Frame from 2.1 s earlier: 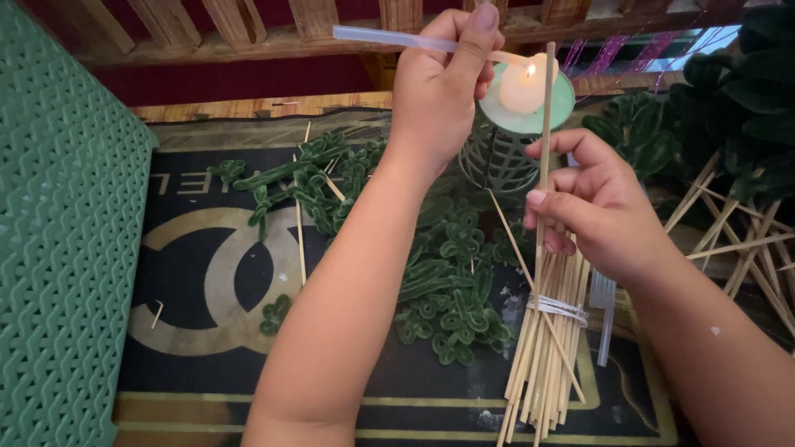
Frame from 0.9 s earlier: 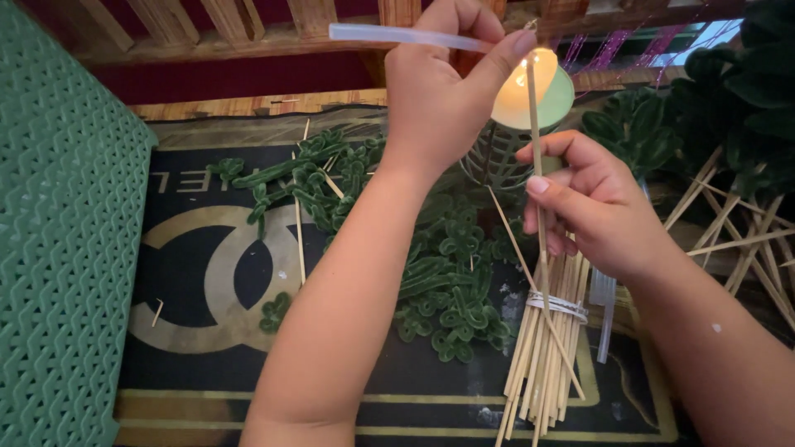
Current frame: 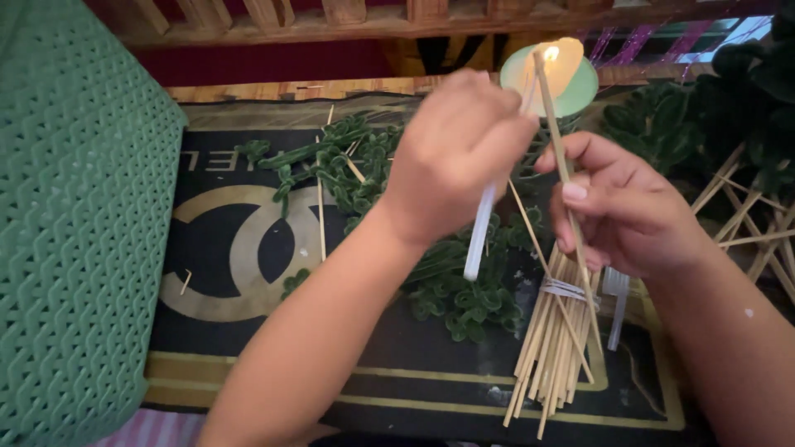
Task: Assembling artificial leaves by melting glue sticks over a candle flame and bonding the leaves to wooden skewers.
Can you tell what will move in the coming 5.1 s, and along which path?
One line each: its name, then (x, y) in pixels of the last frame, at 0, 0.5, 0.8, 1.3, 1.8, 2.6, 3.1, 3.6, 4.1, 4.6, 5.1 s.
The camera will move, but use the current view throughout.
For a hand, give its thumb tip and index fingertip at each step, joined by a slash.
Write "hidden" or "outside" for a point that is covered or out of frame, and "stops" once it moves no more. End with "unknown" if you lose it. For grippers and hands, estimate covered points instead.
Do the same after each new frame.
translucent glue stick: (494, 180) (339, 172) (434, 179) (396, 153) (341, 143) (427, 192) (453, 209) (448, 207) (405, 193) (385, 170) (354, 123)
wooden skewer: (564, 180) (533, 193) (532, 207) (550, 213) (541, 216) (546, 214) (557, 213) (560, 213) (567, 228) (586, 218) (635, 192)
green pipe-cleaner leaf: hidden hidden hidden hidden (423, 134) (487, 193) (498, 199) (500, 199) (487, 208) (486, 198) (602, 66)
left hand: (521, 119)/(524, 122) (390, 139)/(400, 118) (450, 171)/(462, 166) (436, 155)/(416, 142) (405, 154)/(354, 133) (458, 188)/(438, 187) (474, 194)/(462, 214) (484, 192)/(477, 198) (478, 211)/(427, 189) (449, 176)/(426, 172) (294, 97)/(395, 105)
right hand: (567, 196)/(545, 171) (531, 206)/(506, 175) (527, 215)/(508, 187) (535, 187)/(504, 183) (527, 211)/(499, 213) (513, 220)/(518, 215) (510, 210)/(541, 223) (510, 216)/(545, 219) (518, 235)/(548, 240) (533, 225)/(552, 226) (618, 166)/(600, 136)

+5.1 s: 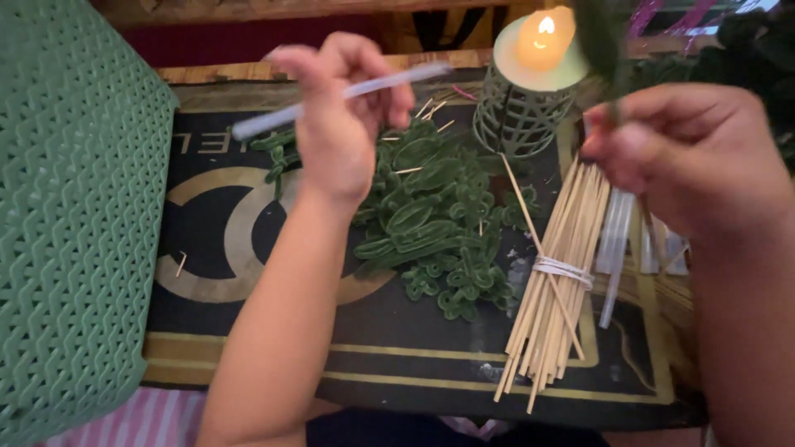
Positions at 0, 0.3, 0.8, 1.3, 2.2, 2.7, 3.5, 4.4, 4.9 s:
translucent glue stick: (342, 96) (442, 39) (464, 62) stops
wooden skewer: (631, 168) (648, 115) (615, 118) (612, 122) (606, 124) (605, 126) stops
green pipe-cleaner leaf: (600, 35) outside outside (623, 0) (613, 5) (611, 2) (610, 6) (607, 7) (601, 10)
left hand: (277, 67)/(385, 78) (502, 7)/(475, 13) (517, 43)/(494, 49) (526, 38)/(497, 47) stops
right hand: (615, 140)/(597, 110) (652, 67)/(639, 60) (612, 92)/(598, 87) (607, 93)/(593, 87) (603, 97)/(587, 92) (602, 98)/(584, 94) (602, 97)/(585, 93) (599, 98)/(583, 92) (593, 102)/(580, 97)

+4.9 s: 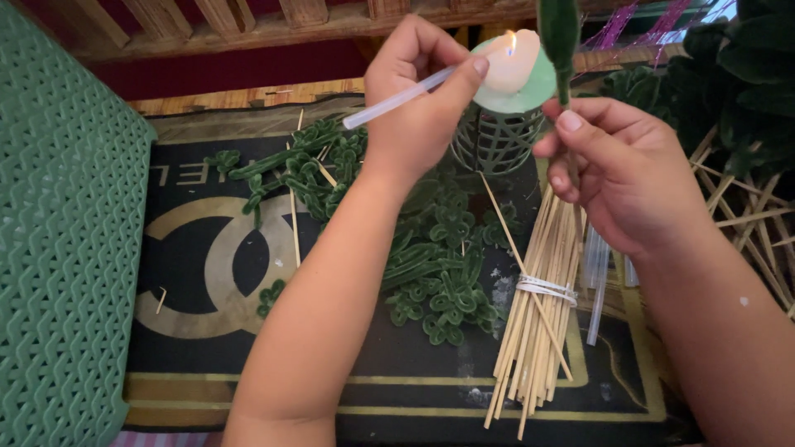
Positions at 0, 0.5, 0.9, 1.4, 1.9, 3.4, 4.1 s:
translucent glue stick: (429, 83) (421, 102) (480, 179) (500, 184) (453, 119) (459, 126) (261, 130)
wooden skewer: (569, 147) (563, 133) (561, 128) (554, 135) (561, 140) (566, 127) (570, 131)
green pipe-cleaner leaf: (559, 31) (555, 5) outside (535, 0) outside outside outside
left hand: (481, 60)/(456, 69) (501, 65)/(504, 50) (537, 121)/(535, 138) (541, 120)/(521, 153) (538, 114)/(513, 118) (550, 112)/(523, 116) (305, 75)/(337, 83)
right hand: (559, 121)/(546, 115) (566, 120)/(541, 97) (554, 136)/(558, 125) (551, 141)/(559, 134) (556, 147)/(560, 122) (564, 145)/(616, 135) (568, 146)/(613, 131)

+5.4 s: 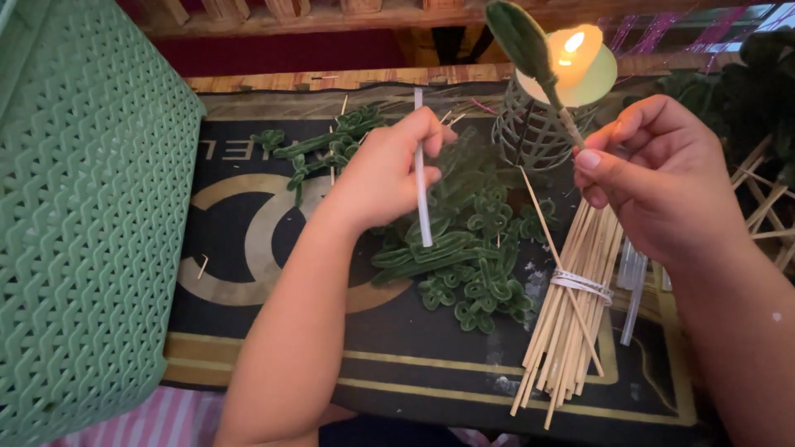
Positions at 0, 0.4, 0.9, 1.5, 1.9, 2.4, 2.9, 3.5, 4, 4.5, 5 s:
translucent glue stick: (420, 168) (401, 168) (434, 209) (457, 190) (473, 193) (453, 180) (386, 137) (449, 35) (491, 68) stops
wooden skewer: (586, 155) (578, 159) (536, 196) (552, 200) (568, 195) (559, 204) (580, 184) (687, 122) (679, 118) stops
green pipe-cleaner leaf: (519, 41) (502, 59) hidden hidden hidden hidden (472, 149) outside (688, 17) (687, 23) (685, 26)
green pipe-cleaner leaf: (457, 155) (456, 159) (472, 169) (495, 182) (516, 179) (509, 185) (523, 147) (721, 0) (719, 20) (715, 25) (711, 28)
left hand: (430, 175)/(430, 158) (431, 161)/(421, 160) (467, 184)/(469, 198) (478, 159)/(468, 183) (496, 158)/(482, 186) (485, 169)/(457, 165) (448, 104)/(413, 101) outside/(515, 10) (540, 49)/(530, 53) (539, 54)/(530, 58) (540, 56)/(529, 60)
right hand: (585, 159)/(625, 139) (577, 167)/(613, 146) (541, 202)/(573, 185) (534, 214)/(569, 191) (527, 205)/(579, 189) (533, 202)/(588, 214) (549, 185)/(595, 170) (674, 84)/(712, 91) (671, 80)/(706, 88) (669, 81)/(704, 89) (668, 81)/(698, 92)

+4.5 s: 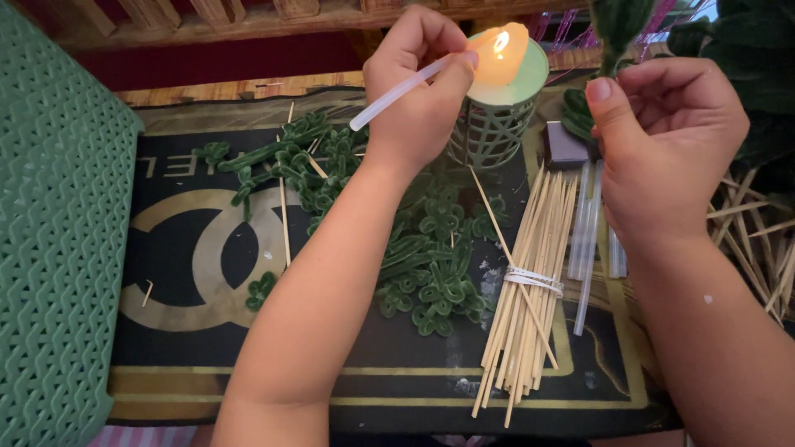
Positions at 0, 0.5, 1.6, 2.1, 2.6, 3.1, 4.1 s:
green pipe-cleaner leaf: (606, 19) (604, 21) (601, 26) (597, 28) stops
green pipe-cleaner leaf: (631, 20) (628, 23) (623, 26) (621, 28) stops

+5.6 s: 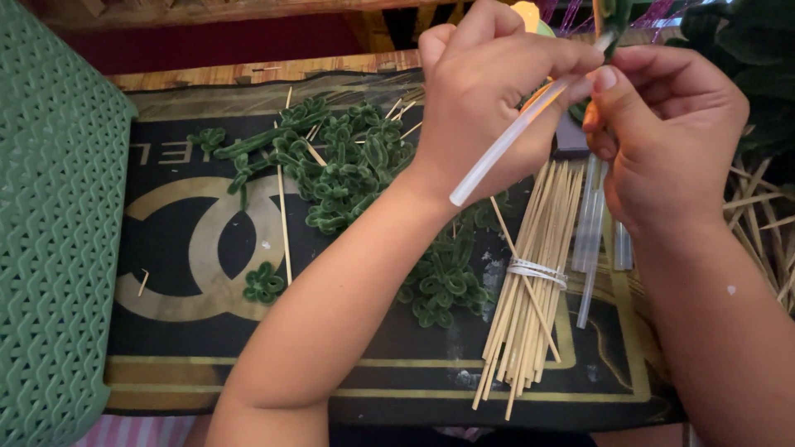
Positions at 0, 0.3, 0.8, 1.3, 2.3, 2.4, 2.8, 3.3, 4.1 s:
translucent glue stick: (525, 118) (523, 105) (519, 87) (540, 91) (388, 221) (376, 270) (395, 265) (358, 208) (368, 179)
wooden skewer: (604, 106) (606, 107) (613, 91) (618, 88) (631, 82) (632, 82) (601, 104) (542, 147) (516, 174)
green pipe-cleaner leaf: (609, 15) (612, 14) hidden hidden hidden hidden (613, 20) (494, 21) (409, 78)
green pipe-cleaner leaf: (621, 17) (625, 16) (624, 20) (635, 25) (653, 22) (653, 22) (626, 28) (533, 42) (471, 91)
green pipe-cleaner leaf: hidden hidden hidden hidden hidden hidden hidden (418, 156) (447, 135)
left hand: (596, 76)/(599, 69) (601, 84)/(594, 66) (595, 84)/(581, 85) (596, 89)/(577, 109) (446, 182)/(472, 173) (415, 245)/(416, 257) (387, 254)/(392, 255) (408, 181)/(378, 189) (446, 149)/(378, 144)
right hand: (599, 68)/(615, 62) (601, 73)/(619, 61) (613, 84)/(624, 63) (622, 90)/(636, 65) (637, 85)/(658, 59) (636, 83)/(658, 60) (606, 98)/(624, 72) (551, 128)/(559, 107) (503, 161)/(511, 149)

